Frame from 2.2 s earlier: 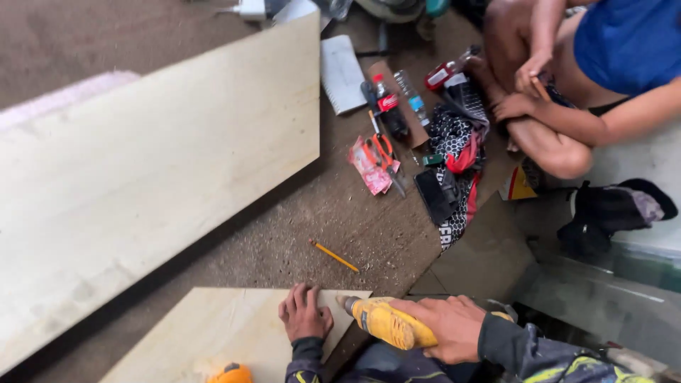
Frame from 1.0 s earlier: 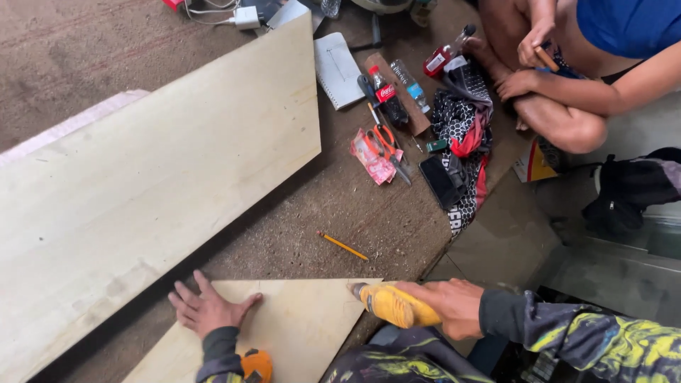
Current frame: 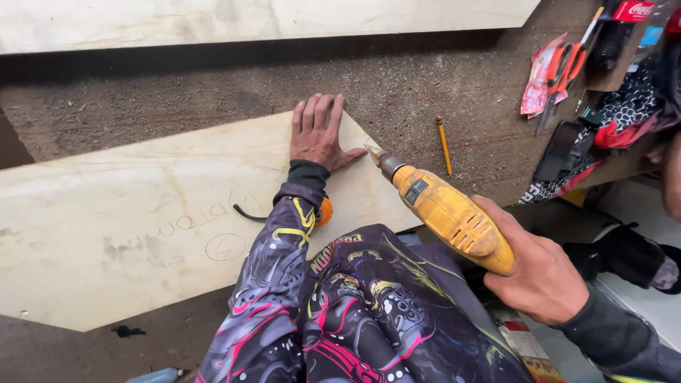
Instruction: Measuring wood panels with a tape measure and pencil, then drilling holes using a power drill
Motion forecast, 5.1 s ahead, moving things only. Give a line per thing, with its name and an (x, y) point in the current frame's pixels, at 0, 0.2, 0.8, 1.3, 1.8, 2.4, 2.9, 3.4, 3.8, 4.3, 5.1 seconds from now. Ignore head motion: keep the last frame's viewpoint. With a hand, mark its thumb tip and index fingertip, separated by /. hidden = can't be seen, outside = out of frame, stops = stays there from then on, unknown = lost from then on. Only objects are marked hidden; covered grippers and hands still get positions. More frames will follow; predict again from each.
yellow power drill: (449, 215) (446, 212) (444, 212) (423, 226) (428, 228) (426, 215) (424, 201) (428, 201) (433, 201) (465, 201) (503, 188)
orange tape measure: (322, 212) (322, 212) (322, 212) (322, 212) (322, 212) (322, 212) (322, 212) (322, 212) (322, 212) (387, 194) (473, 170)
left hand: (366, 150)/(339, 97) (364, 149)/(339, 97) (364, 148)/(340, 97) (344, 150)/(339, 97) (393, 225)/(401, 159) (414, 222)/(423, 173) (407, 191)/(418, 155) (404, 180)/(419, 157) (415, 188)/(426, 160) (370, 209)/(330, 167) (458, 178)/(487, 165)
right hand: (498, 282)/(477, 199) (497, 278)/(473, 196) (497, 278)/(470, 208) (468, 281)/(445, 206) (466, 282)/(447, 200) (430, 277)/(452, 197) (465, 273)/(458, 191) (468, 266)/(458, 186) (467, 254)/(450, 179) (510, 256)/(487, 178) (525, 211)/(499, 193)

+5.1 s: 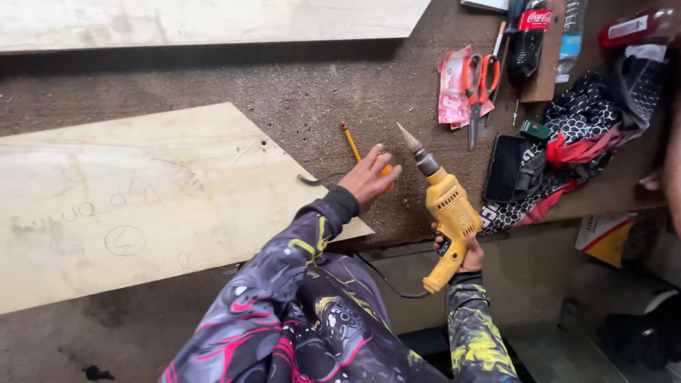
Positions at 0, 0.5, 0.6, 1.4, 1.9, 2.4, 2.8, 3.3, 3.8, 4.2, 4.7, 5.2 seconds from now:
yellow power drill: (449, 207) (450, 193) (450, 195) (469, 177) (463, 178) (465, 171) (451, 179) (451, 179) (451, 179) (451, 179) hidden hidden
angled plywood panel marked 3: (122, 204) (122, 204) (122, 204) (122, 204) (123, 197) (110, 208) (114, 202) (21, 250) outside outside outside outside
left hand: (377, 185)/(397, 165) (369, 167)/(351, 139) (377, 173)/(362, 141) (114, 294)/(80, 307) (109, 286)/(116, 288) (170, 265)/(161, 257) (186, 265)/(159, 239) (74, 332)/(73, 319) (49, 329)/(25, 313) outside outside outside
right hand: (471, 231)/(446, 213) (478, 206)/(446, 196) (481, 204)/(445, 196) (353, 154)/(347, 151) (475, 190)/(465, 186) (479, 175)/(488, 182) (304, 229)/(303, 195) (266, 162)/(283, 141) (197, 120)/(233, 106) (265, 167)/(279, 150) (134, 183)/(158, 185) outside

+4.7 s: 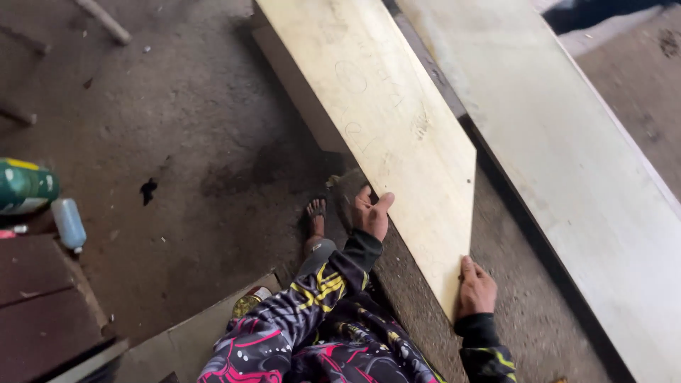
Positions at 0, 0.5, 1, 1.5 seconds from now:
angled plywood panel marked 3: (367, 96) (241, 11) (292, 63) (298, 79)
left hand: (388, 195)/(379, 188) (269, 96)/(261, 99) (317, 109)/(309, 98) (333, 113)/(323, 100)
right hand: (465, 258)/(458, 265) (354, 139)/(355, 141) (399, 158)/(405, 161) unknown

